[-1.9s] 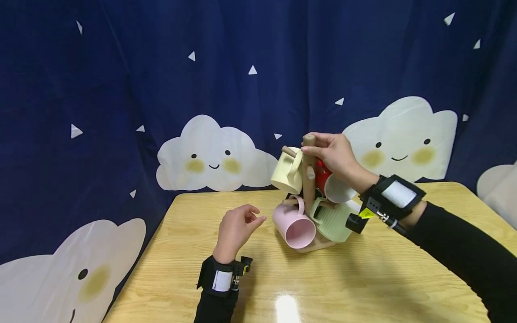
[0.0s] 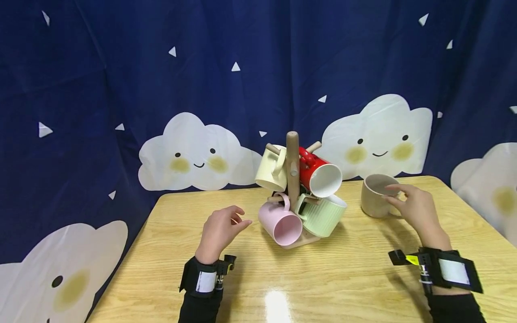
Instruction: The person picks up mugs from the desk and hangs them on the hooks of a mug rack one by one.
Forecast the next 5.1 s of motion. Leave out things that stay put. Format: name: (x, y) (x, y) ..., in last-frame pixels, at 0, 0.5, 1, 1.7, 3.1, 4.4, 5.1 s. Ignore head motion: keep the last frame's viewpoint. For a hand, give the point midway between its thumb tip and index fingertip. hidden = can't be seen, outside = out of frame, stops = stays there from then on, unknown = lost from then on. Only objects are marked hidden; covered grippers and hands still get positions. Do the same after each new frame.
gray-beige mug: (379, 196) (381, 196) (405, 179) (369, 204) (291, 235) (284, 198) (285, 196)
left hand: (250, 218) (250, 218) (248, 218) (251, 217) (280, 209) (275, 190) (275, 189)
right hand: (387, 197) (400, 205) (427, 190) (409, 203) (328, 224) (407, 188) (395, 192)

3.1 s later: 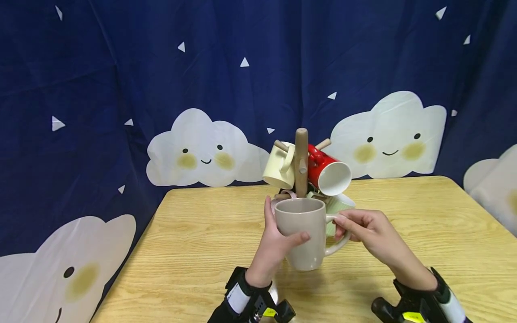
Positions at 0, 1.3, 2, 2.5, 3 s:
gray-beige mug: (302, 233) (291, 197) (292, 195) (294, 193) (297, 195)
left hand: (288, 207) (283, 188) (283, 187) (288, 191) (281, 196)
right hand: (336, 223) (421, 188) (408, 191) (404, 193) (401, 194)

